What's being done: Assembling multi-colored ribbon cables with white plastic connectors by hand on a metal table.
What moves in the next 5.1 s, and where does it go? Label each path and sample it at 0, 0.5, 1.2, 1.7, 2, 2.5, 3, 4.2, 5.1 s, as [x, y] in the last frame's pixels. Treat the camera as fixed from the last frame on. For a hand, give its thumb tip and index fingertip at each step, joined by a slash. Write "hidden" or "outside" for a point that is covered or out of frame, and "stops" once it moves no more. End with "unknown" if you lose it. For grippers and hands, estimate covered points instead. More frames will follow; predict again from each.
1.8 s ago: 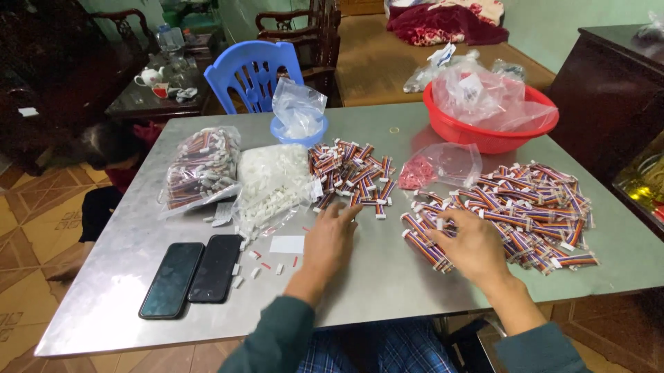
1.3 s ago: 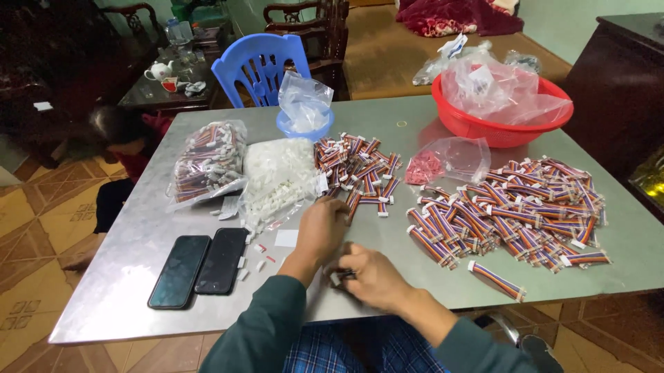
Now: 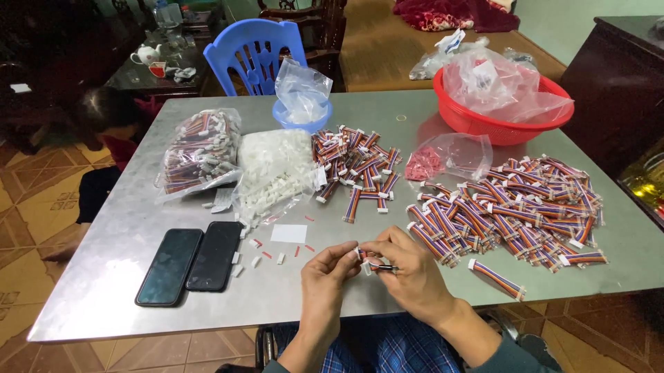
small black tool with white connector tip: [378, 268] [376, 273] [402, 246] [417, 229] [439, 227] [371, 247] [316, 245] [387, 264] [383, 258]
multi-colored ribbon cable: [371, 256] [367, 261] [367, 255] [426, 230] hidden hidden hidden hidden hidden
multi-colored ribbon cable: [352, 204] [352, 204] [352, 204] [352, 204] [354, 205] [355, 244] [266, 215] [376, 258] [377, 257]
left hand: [355, 253]/[357, 243] [359, 255]/[364, 248] [365, 257]/[366, 250] [367, 240]/[366, 221] [367, 231]/[356, 216] [338, 244]/[342, 233] [265, 217]/[267, 207] [361, 254]/[365, 246] [366, 257]/[368, 250]
right hand: [383, 264]/[359, 244] [373, 267]/[357, 246] [370, 257]/[382, 271] [417, 239]/[421, 232] [425, 233]/[432, 221] [371, 255]/[362, 244] [308, 261]/[310, 245] [369, 262]/[362, 245] [382, 257]/[399, 270]

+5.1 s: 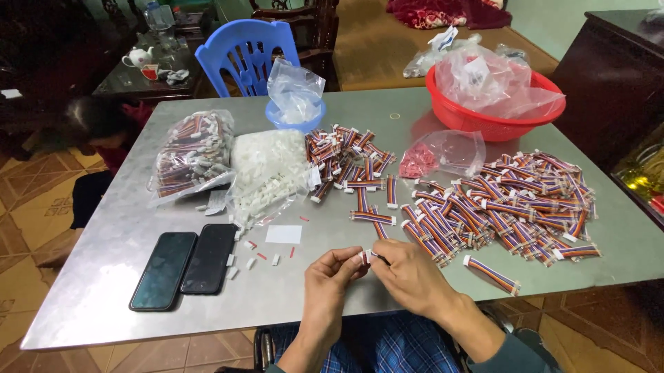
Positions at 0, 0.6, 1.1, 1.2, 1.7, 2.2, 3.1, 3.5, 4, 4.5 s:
small black tool with white connector tip: [378, 257] [415, 237] [445, 222] [447, 222] [381, 229] [310, 216] [399, 260] [369, 270] [375, 269] [370, 259]
multi-colored ribbon cable: [371, 218] [371, 218] [372, 214] [374, 212] [335, 245] [282, 223] [354, 242] [359, 257] [362, 257] [356, 258]
left hand: [360, 256]/[362, 250] [361, 257]/[363, 251] [389, 228]/[394, 216] [392, 228]/[393, 217] [342, 239]/[345, 231] [290, 249]/[280, 240] [330, 251]/[330, 242] [344, 257]/[346, 246] stops
right hand: [376, 257]/[394, 269] [371, 261]/[386, 272] [431, 233]/[443, 210] [433, 230]/[441, 215] [369, 236]/[369, 229] [313, 221]/[309, 222] [375, 259]/[369, 250] [371, 266]/[350, 246] [357, 267]/[353, 254] [368, 258]/[373, 270]

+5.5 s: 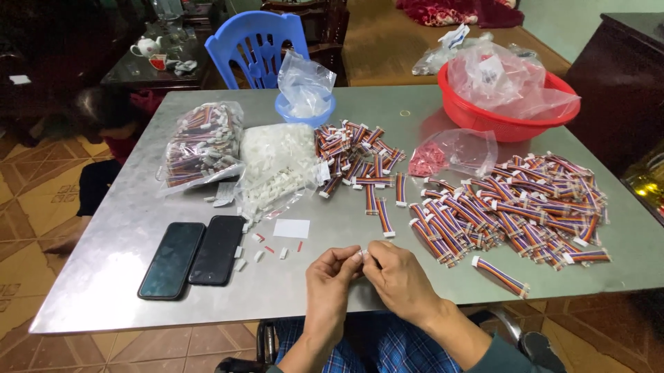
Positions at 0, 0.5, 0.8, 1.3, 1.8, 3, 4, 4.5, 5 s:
small black tool with white connector tip: [377, 256] [375, 256] [394, 258] [394, 258] [397, 284] [433, 255] [340, 264] [390, 270] [382, 268]
multi-colored ribbon cable: [364, 253] [368, 253] [377, 256] [368, 267] [381, 274] [398, 235] stops
multi-colored ribbon cable: [385, 217] [385, 217] [385, 217] [385, 217] [385, 217] [327, 212] [311, 217] [361, 252] [370, 259]
left hand: [360, 255]/[362, 250] [354, 254]/[356, 247] [357, 251]/[365, 253] [353, 249]/[353, 269] [360, 250]/[360, 271] [303, 243]/[313, 230] [288, 234]/[286, 225] [344, 254]/[346, 244] [360, 260]/[361, 252]
right hand: [367, 255]/[381, 271] [361, 264]/[376, 264] [376, 263]/[393, 266] [372, 270]/[381, 271] [380, 290]/[386, 294] [415, 257]/[418, 265] [337, 260]/[329, 257] [390, 275]/[365, 256] [373, 266]/[360, 253]

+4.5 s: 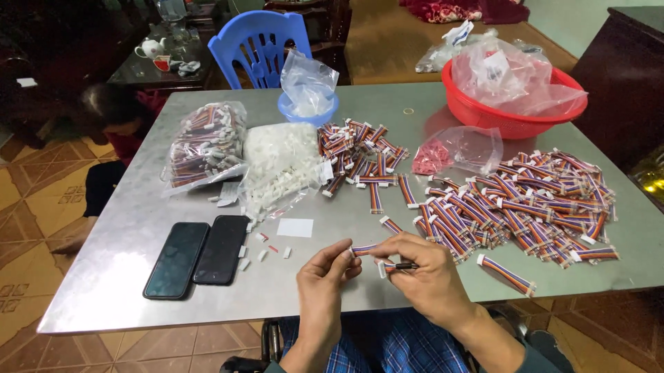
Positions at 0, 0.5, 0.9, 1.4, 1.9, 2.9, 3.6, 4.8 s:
small black tool with white connector tip: [394, 267] [387, 266] [374, 276] [380, 260] [388, 260] [402, 229] [271, 242] [374, 258]
multi-colored ribbon cable: [365, 250] [374, 256] [368, 261] [371, 257] [382, 257] [351, 227] [374, 244] [363, 251]
left hand: [348, 252]/[351, 242] [364, 257]/[365, 249] [361, 254]/[364, 250] [364, 258]/[365, 251] [374, 257]/[374, 251] [332, 251]/[338, 230] [352, 277]/[349, 284] [352, 248]/[355, 241]
right hand: [395, 272]/[369, 253] [378, 264]/[365, 250] [382, 273]/[358, 244] [379, 259]/[393, 273] [378, 268]/[389, 263] [386, 240]/[397, 206] [287, 238]/[281, 243] [364, 257]/[350, 242]

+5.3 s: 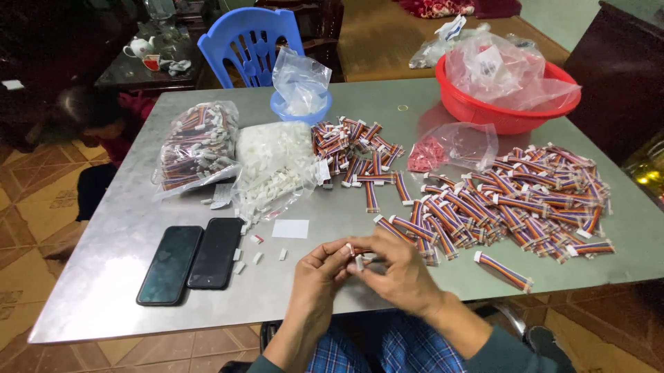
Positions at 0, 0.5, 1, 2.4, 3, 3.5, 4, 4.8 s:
small black tool with white connector tip: [365, 262] [368, 254] hidden [438, 122] hidden hidden [429, 120] [335, 229]
clear bag of small red pieces: [451, 148] [451, 148] [451, 148] [430, 140] [410, 153] [404, 147] [418, 144] [429, 152]
left hand: [349, 249]/[352, 241] [354, 253]/[355, 245] [352, 248]/[354, 241] [319, 256]/[306, 231] [320, 255]/[308, 229] [322, 254]/[310, 228] [321, 254]/[310, 229] [326, 257]/[314, 225]
right hand: [350, 269]/[344, 240] [365, 250]/[381, 264] [359, 250]/[370, 261] [447, 122]/[434, 120] [393, 156]/[400, 142] [415, 148]/[412, 148] [423, 132]/[428, 136] [343, 234]/[343, 228]

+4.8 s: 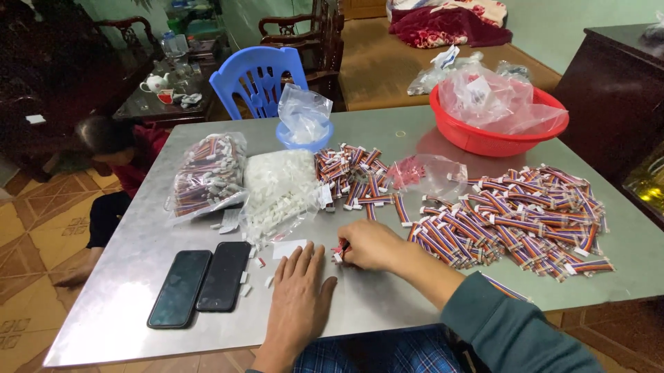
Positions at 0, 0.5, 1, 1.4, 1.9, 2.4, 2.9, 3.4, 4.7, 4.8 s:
small black tool with white connector tip: [341, 251] [347, 244] [398, 251] [447, 248] [440, 241] [512, 294] [509, 224] [454, 256] hidden hidden
multi-colored ribbon cable: [505, 288] [505, 288] [505, 288] [505, 288] [505, 288] [527, 322] [526, 244] hidden hidden hidden
handful of small red pieces: [338, 255] [350, 263] [358, 258] stops
large pile of ribbon cables: [516, 221] [516, 221] [516, 221] [516, 221] [516, 221] [516, 221] [516, 221] [516, 221] [543, 217] [546, 217]
left hand: [333, 278]/[321, 247] [330, 274]/[328, 245] [347, 270]/[343, 240] [364, 271]/[365, 245] [393, 282]/[387, 250] [407, 272]/[414, 244] [408, 257]/[415, 255] [414, 253]/[414, 244] [535, 309]/[517, 248] [542, 306]/[527, 246]
right hand: [349, 256]/[348, 250] [357, 243]/[355, 249] [394, 265]/[398, 250] [452, 251]/[438, 246] [432, 254]/[431, 233] [498, 306]/[513, 307] [503, 232]/[507, 237] [462, 264]/[445, 253] [601, 211]/[601, 204] [607, 213]/[602, 207]

